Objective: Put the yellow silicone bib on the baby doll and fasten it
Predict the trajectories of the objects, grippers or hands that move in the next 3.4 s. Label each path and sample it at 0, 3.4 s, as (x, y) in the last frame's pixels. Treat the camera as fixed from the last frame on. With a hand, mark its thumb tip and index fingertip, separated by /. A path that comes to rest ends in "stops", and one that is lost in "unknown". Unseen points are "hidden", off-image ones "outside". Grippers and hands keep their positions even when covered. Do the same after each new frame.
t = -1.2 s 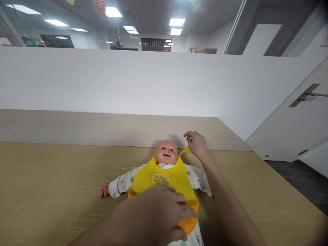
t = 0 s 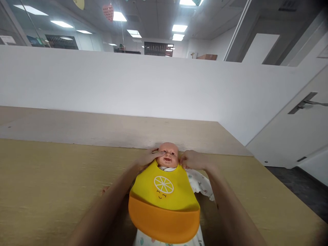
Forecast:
yellow silicone bib with orange pocket: (165, 200) (168, 218)
baby doll in white patterned outfit: (167, 168) (179, 188)
left hand: (165, 153)/(166, 151) (162, 162)/(161, 152)
right hand: (185, 165)/(185, 168) (173, 151)/(169, 153)

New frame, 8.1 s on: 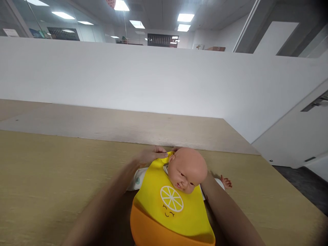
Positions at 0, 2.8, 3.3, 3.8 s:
yellow silicone bib with orange pocket: (171, 213) (169, 208) stops
baby doll in white patterned outfit: (182, 184) (170, 171) stops
right hand: (177, 157)/(172, 154) (178, 141)/(171, 145) (179, 142)/(174, 148) (181, 148)/(175, 151)

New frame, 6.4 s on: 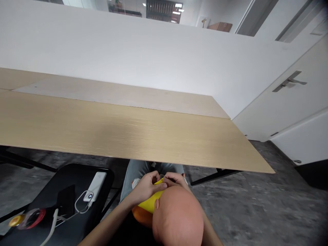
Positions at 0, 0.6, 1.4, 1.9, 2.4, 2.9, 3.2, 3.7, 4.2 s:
yellow silicone bib with orange pocket: (148, 204) (147, 204) (146, 203) (145, 203) (141, 212) (145, 208) (143, 205) (146, 202) (161, 202)
baby doll in white patterned outfit: (175, 216) (174, 216) (173, 214) (172, 213) (170, 214) (170, 206) (167, 204) (168, 195) (184, 180)
left hand: (167, 185)/(158, 184) (167, 184)/(164, 177) (163, 185)/(164, 167) (160, 183)/(164, 171) (146, 209)/(160, 182) (154, 200)/(162, 176) (150, 191)/(159, 172) (151, 183)/(156, 173) (154, 164)/(163, 157)
right hand: (163, 179)/(164, 185) (163, 178)/(163, 183) (164, 175)/(166, 181) (172, 167)/(170, 173) (180, 164)/(179, 173) (192, 181)/(192, 184) (181, 194)/(178, 176) (179, 189)/(179, 175) (193, 178)/(195, 181)

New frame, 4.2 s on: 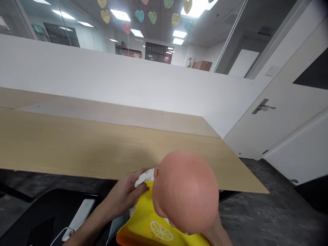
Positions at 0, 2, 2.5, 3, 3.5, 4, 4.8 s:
yellow silicone bib with orange pocket: (156, 231) (161, 157) (161, 159) (162, 155) (161, 154) (160, 151) (160, 145)
baby doll in white patterned outfit: (179, 202) (161, 140) stops
left hand: (150, 183)/(158, 175) (155, 138)/(154, 142) (154, 135)/(153, 139) (159, 135)/(155, 137) (158, 130)/(155, 129) (152, 126)/(152, 126) (173, 154)/(174, 154)

